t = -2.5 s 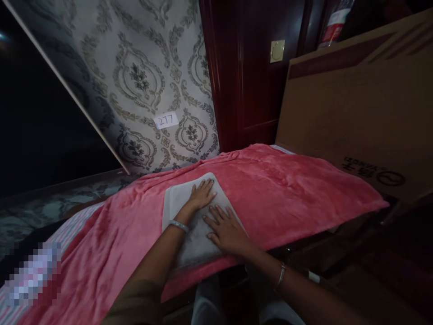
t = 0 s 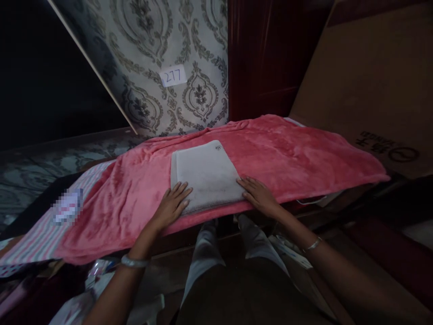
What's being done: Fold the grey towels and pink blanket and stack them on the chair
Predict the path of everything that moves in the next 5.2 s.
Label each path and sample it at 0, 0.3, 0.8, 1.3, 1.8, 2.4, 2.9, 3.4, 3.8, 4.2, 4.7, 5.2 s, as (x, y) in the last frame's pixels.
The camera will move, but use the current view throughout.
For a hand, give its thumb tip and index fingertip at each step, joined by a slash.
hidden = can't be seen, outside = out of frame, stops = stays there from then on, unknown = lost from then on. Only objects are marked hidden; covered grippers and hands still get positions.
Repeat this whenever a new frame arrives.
left hand: (187, 201)/(192, 189) (193, 214)/(197, 198) (192, 215)/(191, 200) (191, 210)/(192, 202) (190, 211)/(191, 202) (207, 200)/(204, 187) (207, 200)/(204, 187) (215, 205)/(216, 195) stops
right hand: (241, 192)/(235, 181) (240, 189)/(235, 179) (226, 198)/(220, 187) (205, 210)/(198, 208) (218, 199)/(215, 203) (213, 191)/(213, 193) (218, 188)/(217, 189) (217, 190)/(216, 192) (214, 191)/(214, 192) (217, 189)/(212, 186) (218, 187)/(217, 189) (217, 193)/(214, 194)

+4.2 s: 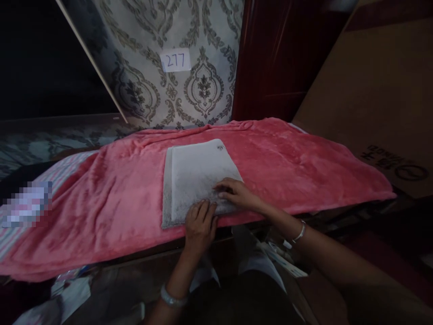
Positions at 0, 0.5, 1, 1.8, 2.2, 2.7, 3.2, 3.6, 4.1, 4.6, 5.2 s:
left hand: (214, 215)/(217, 204) (214, 215)/(217, 204) (214, 214)/(215, 203) (215, 214)/(217, 205) (213, 214)/(216, 204) (205, 204)/(201, 186) (207, 203)/(202, 185) (206, 203)/(201, 186) (206, 202)/(202, 185) (182, 221)/(192, 203) (166, 217)/(180, 205)
right hand: (218, 195)/(213, 191) (220, 193)/(218, 195) (217, 199)/(215, 201) (214, 200)/(216, 201) (258, 240)/(271, 245) (231, 213)/(224, 194) (252, 212)/(250, 212) (246, 244)/(247, 251) (261, 214)/(251, 211) (242, 212)/(232, 196) (238, 207)/(227, 193)

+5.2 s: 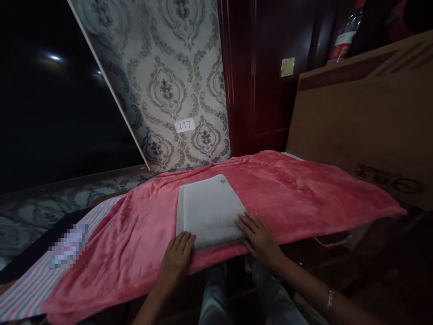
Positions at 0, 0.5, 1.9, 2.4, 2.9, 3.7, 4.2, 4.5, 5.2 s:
folded grey towel: (209, 211) (214, 209) (220, 219) (219, 215) (217, 218) (218, 216) (222, 204) (222, 207) (224, 207)
left hand: (182, 249)/(194, 237) (198, 238)/(207, 230) (181, 201)/(180, 202) (187, 204)/(177, 196) (178, 206)/(176, 200) (187, 209)/(179, 199) (189, 200)/(181, 192) (187, 203)/(183, 199) (192, 213)/(181, 204)
right hand: (247, 237)/(235, 222) (224, 234)/(209, 221) unknown

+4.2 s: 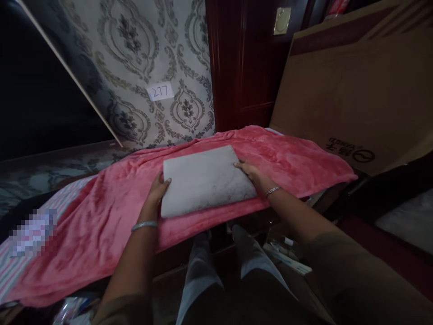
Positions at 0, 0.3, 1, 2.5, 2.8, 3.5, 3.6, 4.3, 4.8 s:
left hand: (170, 178)/(161, 170) (168, 182)/(163, 177) (174, 191)/(162, 183) unknown

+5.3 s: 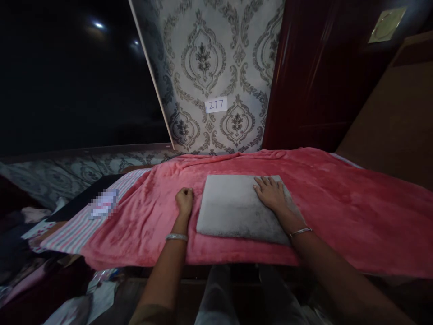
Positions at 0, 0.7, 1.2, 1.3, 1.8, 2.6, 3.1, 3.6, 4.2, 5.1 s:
left hand: (192, 189)/(197, 193) (196, 192)/(200, 194) (197, 193)/(201, 193) (196, 192)/(200, 191) (196, 192)/(200, 191) (200, 193)/(203, 191) (198, 193)/(201, 193) (201, 195)/(202, 195) (199, 193)/(199, 195) (202, 189)/(201, 193)

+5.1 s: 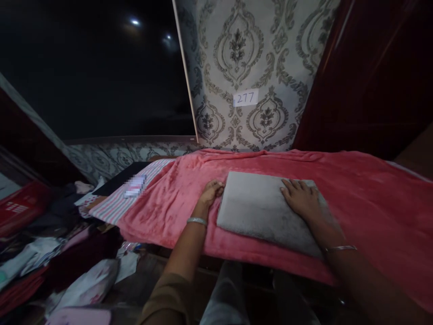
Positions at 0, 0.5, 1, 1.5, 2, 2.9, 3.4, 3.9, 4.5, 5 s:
left hand: (224, 183)/(222, 187) (224, 184)/(222, 187) (213, 177)/(208, 182) (216, 177)/(214, 183) (220, 187)/(220, 190) (218, 178)/(214, 185) (208, 174)/(205, 181) (221, 183)/(219, 183) (221, 185)/(219, 189) (200, 175)/(197, 183)

